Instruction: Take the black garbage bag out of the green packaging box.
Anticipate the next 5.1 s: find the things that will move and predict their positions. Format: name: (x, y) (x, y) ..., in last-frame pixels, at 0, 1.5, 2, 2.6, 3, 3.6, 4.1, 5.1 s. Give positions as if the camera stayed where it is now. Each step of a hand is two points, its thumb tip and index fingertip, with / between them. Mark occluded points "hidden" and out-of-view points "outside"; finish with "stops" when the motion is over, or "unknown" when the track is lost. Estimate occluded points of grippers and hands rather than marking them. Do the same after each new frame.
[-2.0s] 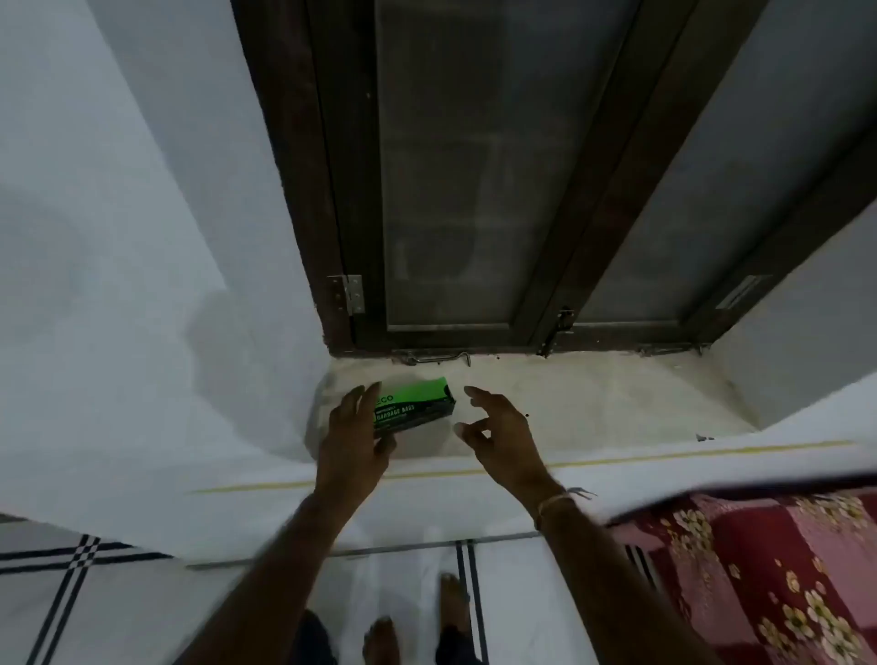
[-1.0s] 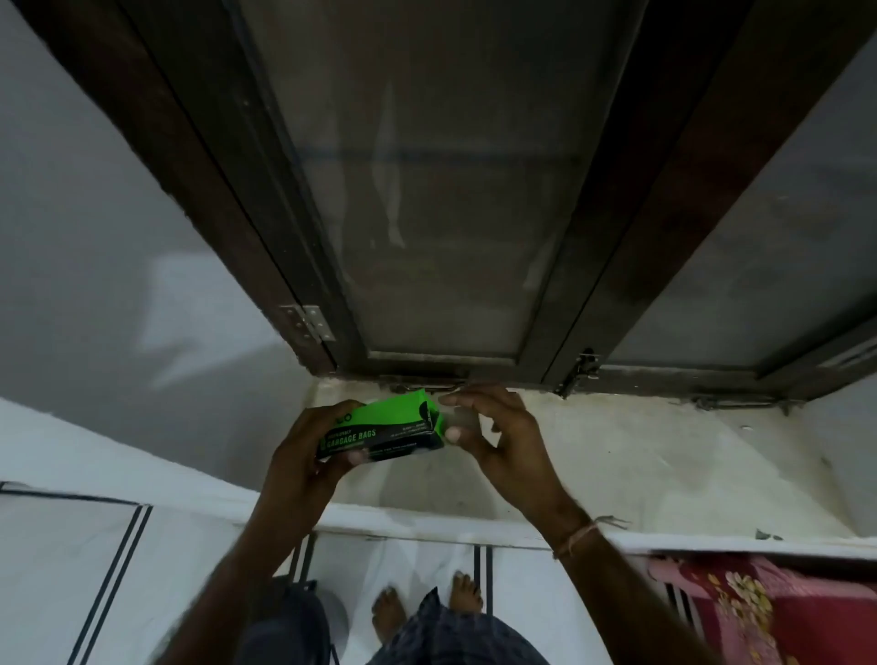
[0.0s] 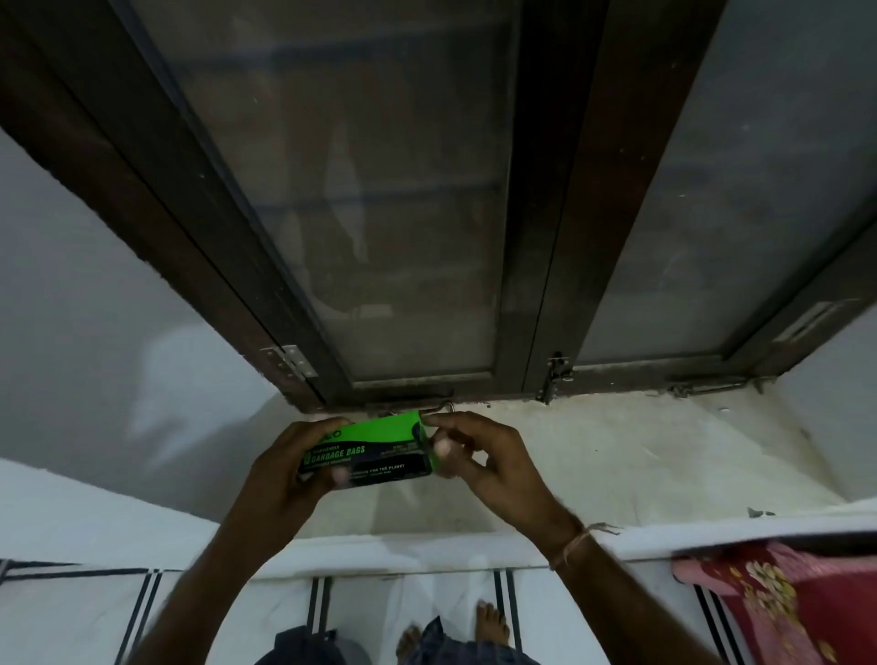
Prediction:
roll of black garbage bags: hidden (460, 433) (407, 459) (412, 492) (413, 506) (409, 531) (407, 504) (408, 508)
left hand: (344, 472)/(351, 425) (363, 474)/(365, 437) (402, 439)/(410, 426) (383, 451)/(422, 442) (408, 458)/(430, 453) (402, 469)/(424, 461) (407, 455)/(427, 445) (391, 455)/(420, 447)
right hand: (438, 435)/(429, 420) (482, 434)/(480, 430) (419, 454)/(418, 454) (456, 453)/(436, 442) (432, 458)/(430, 455) (421, 463)/(422, 481) (430, 445)/(417, 453) (431, 448)/(434, 472)

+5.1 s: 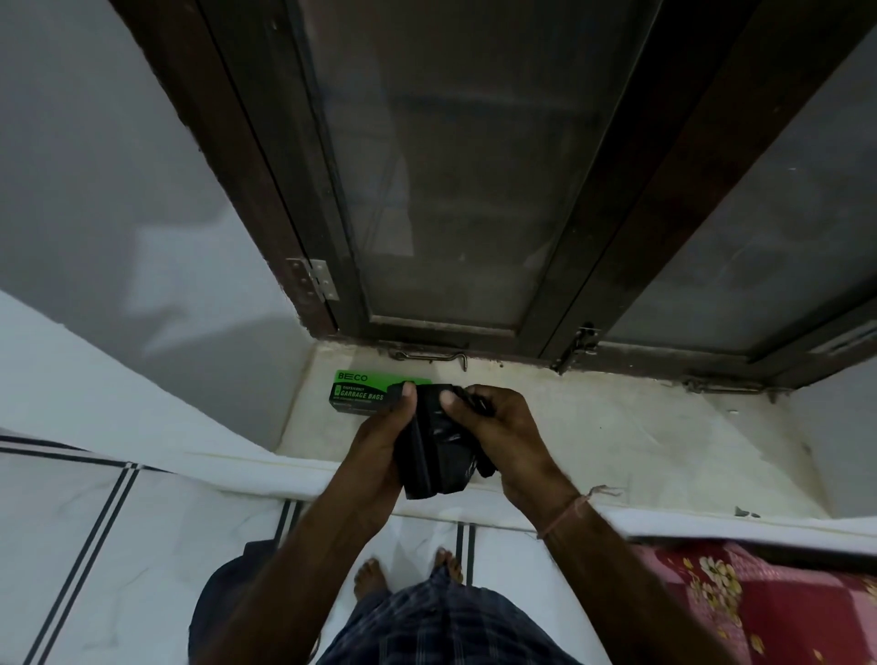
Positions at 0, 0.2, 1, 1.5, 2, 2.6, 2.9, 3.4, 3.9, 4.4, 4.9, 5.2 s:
green and black garbage bag box: (373, 392) (373, 392) (373, 392) (373, 392) (373, 392) (373, 392) (373, 392) (373, 392) (373, 392) (394, 397) (402, 400) (419, 392)
roll of black garbage bags: (417, 446) (407, 446) (409, 457) (381, 463) (368, 479) (344, 477) (332, 477) (336, 436) (406, 431) (476, 393) (473, 403) (472, 384)
black garbage bag: (463, 439) (462, 438) (460, 451) (436, 460) (414, 484) (408, 498) (414, 522) (451, 471) (442, 532) (518, 471) (532, 464) (507, 454)
left hand: (408, 392)/(437, 390) (410, 389)/(436, 393) (403, 401)/(437, 402) (377, 403)/(414, 408) (373, 421)/(403, 416) (336, 411)/(358, 415) (346, 417)/(358, 425) (349, 414)/(352, 420) (369, 386)/(393, 385) (405, 412)/(378, 354) (400, 421)/(392, 378) (427, 418)/(402, 374)
right hand: (449, 392)/(449, 417) (466, 395)/(458, 407) (454, 395)/(439, 406) (439, 400)/(415, 402) (400, 424)/(398, 431) (435, 434)/(419, 448) (424, 443)/(416, 466) (457, 469)/(438, 477) (397, 452)/(409, 423) (506, 399)/(500, 395) (491, 401)/(484, 391) (480, 382)/(478, 377)

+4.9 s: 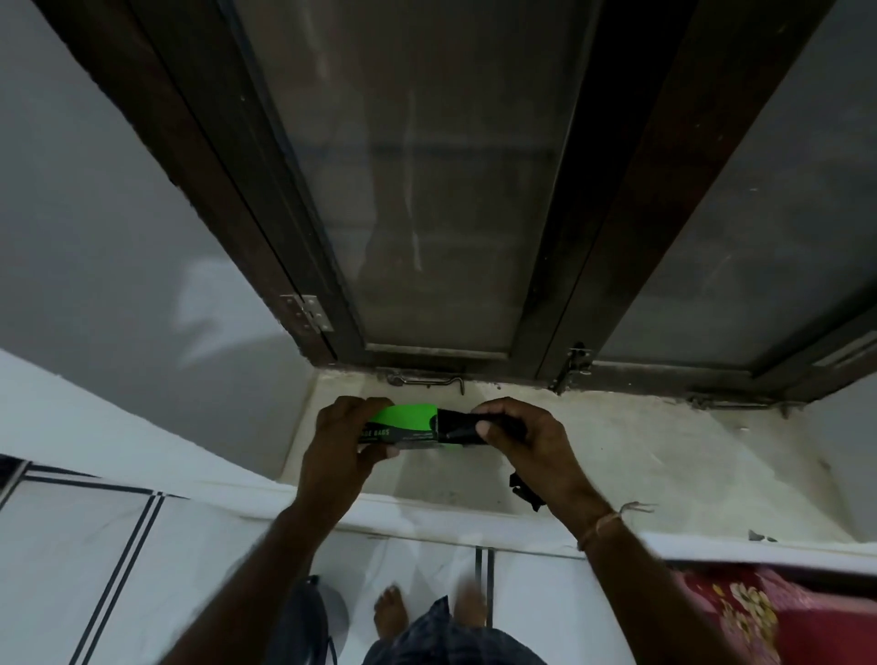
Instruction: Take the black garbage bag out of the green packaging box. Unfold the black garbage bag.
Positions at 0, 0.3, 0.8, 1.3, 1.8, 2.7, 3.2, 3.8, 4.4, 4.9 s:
green and black garbage bag box: (397, 426) (411, 418) (398, 421) (397, 430) (397, 433) (394, 440) (390, 438) (384, 441) stops
roll of black garbage bags: (466, 428) (464, 409) hidden hidden hidden hidden hidden hidden hidden hidden
black garbage bag: (526, 488) (499, 479) (498, 479) (482, 495) (473, 465) (461, 458) (458, 502) (259, 624) outside outside
left hand: (396, 447)/(387, 405) (417, 444)/(396, 400) (402, 442)/(380, 404) (399, 456)/(375, 410) (402, 459)/(379, 413) (400, 462)/(377, 423) (413, 466)/(387, 438) (234, 577)/(261, 565) outside outside
right hand: (483, 425)/(477, 415) (471, 406)/(470, 402) (462, 417)/(479, 390) (446, 434)/(450, 401) (435, 445)/(437, 413) (437, 439)/(435, 441) (453, 430)/(439, 433) (256, 570)/(253, 576) outside outside

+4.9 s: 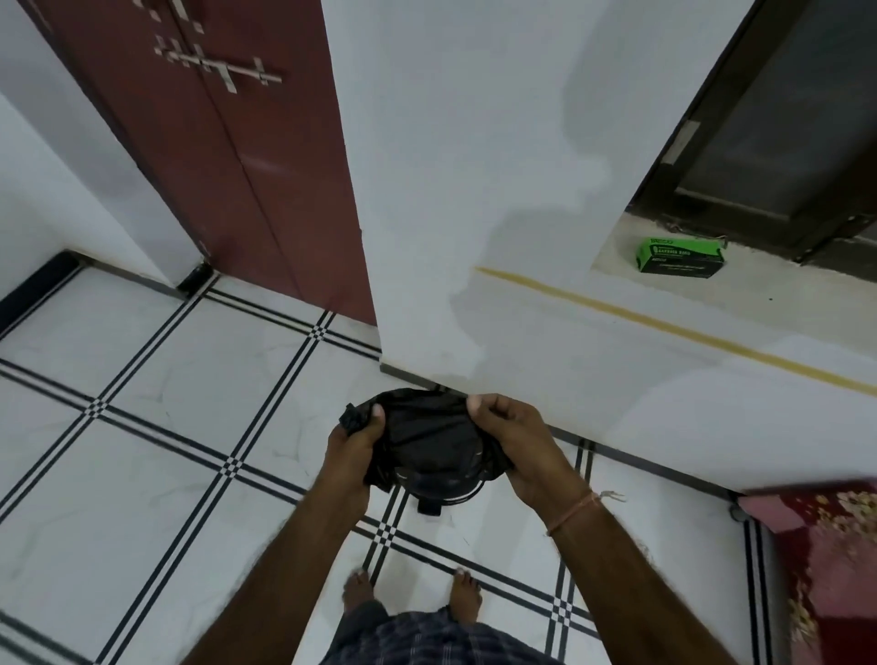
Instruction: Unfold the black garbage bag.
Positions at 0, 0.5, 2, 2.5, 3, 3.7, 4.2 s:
black garbage bag: (428, 439) (367, 458) (340, 442) (360, 437) (362, 443) (379, 403) (359, 409)
left hand: (382, 403)/(393, 408) (376, 409)/(384, 410) (332, 401)/(367, 410) (288, 399)/(303, 406) (368, 408)/(381, 411) (306, 362)/(340, 378) (253, 378)/(281, 376)
right hand: (468, 400)/(460, 409) (390, 390)/(388, 392) (355, 414)/(355, 430) (437, 383)/(405, 402) (419, 346)/(419, 365) (444, 392)/(430, 406) (487, 420)/(487, 395)

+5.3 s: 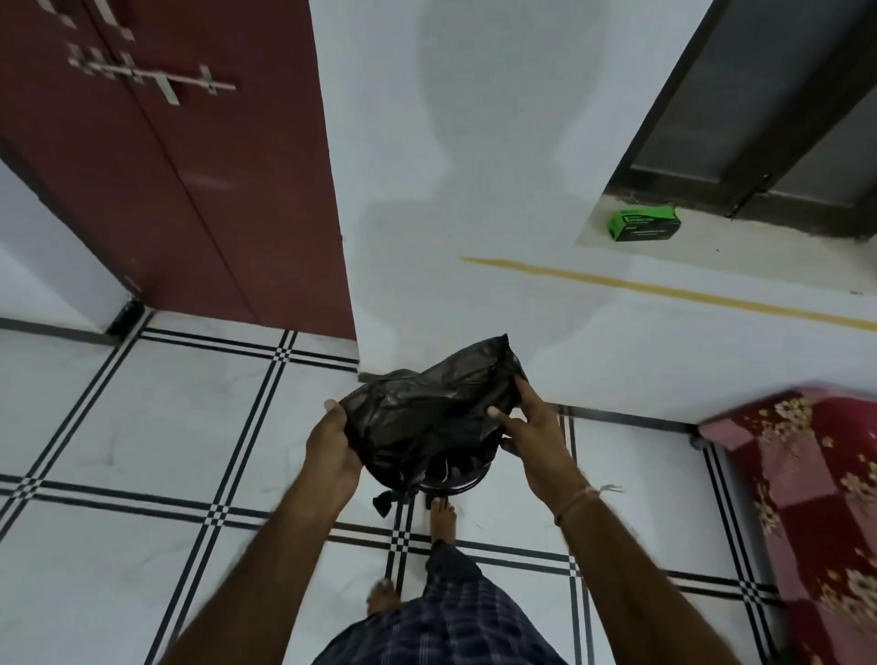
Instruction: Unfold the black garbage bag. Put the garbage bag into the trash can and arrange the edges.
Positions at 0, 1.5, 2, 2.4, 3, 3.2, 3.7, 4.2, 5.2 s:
black garbage bag: (429, 411) (437, 437) (437, 443) (432, 443) (440, 435) (441, 436) (443, 426) (442, 433) (443, 436)
left hand: (339, 398)/(371, 401) (405, 424)/(420, 429) (429, 421)/(440, 425) (401, 419)/(406, 432) (405, 419)/(408, 421) (405, 424)/(414, 423) (408, 412)/(415, 402) (398, 434)/(399, 434) (395, 453)/(402, 456)
right hand: (488, 414)/(499, 374) (463, 432)/(466, 427) (441, 429)/(436, 415) (460, 416)/(461, 428) (484, 424)/(475, 418) (482, 423)/(476, 415) (471, 404)/(467, 405) (489, 430)/(482, 436) (497, 466)/(490, 468)

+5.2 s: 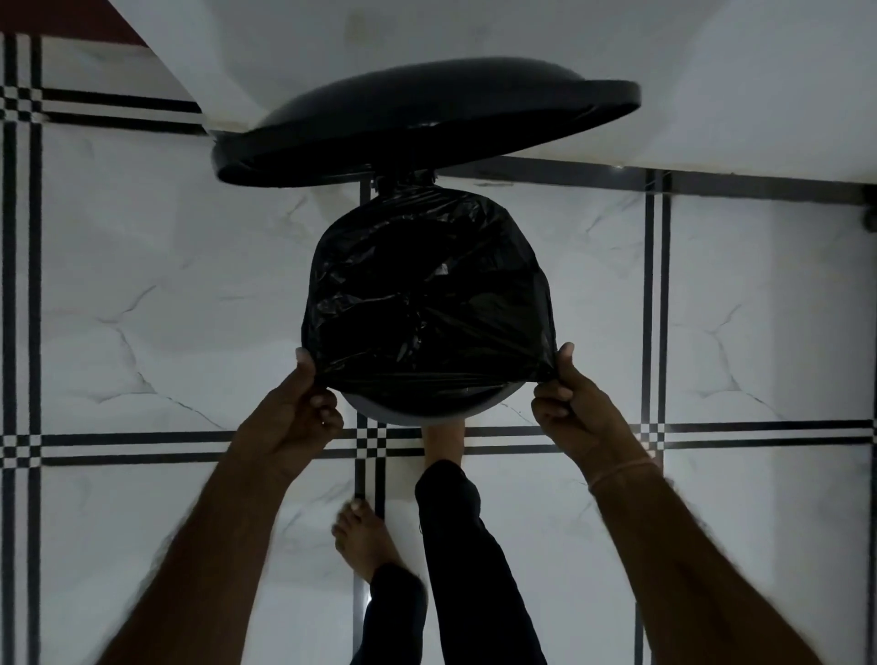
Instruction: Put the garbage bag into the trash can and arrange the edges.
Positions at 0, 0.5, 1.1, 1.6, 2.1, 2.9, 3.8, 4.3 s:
left hand: (308, 350)/(325, 358) (323, 377)/(332, 372) (340, 380)/(348, 384) (354, 388)/(353, 382) (322, 354)/(337, 357) (337, 357)/(347, 360) (312, 258)/(325, 279) (307, 223)/(347, 250)
right hand: (563, 345)/(550, 358) (550, 366)/(525, 371) (506, 399)/(474, 392) (508, 402)/(477, 395) (532, 367)/(502, 366) (532, 346)/(511, 348) (528, 237)/(523, 260) (518, 191)/(488, 232)

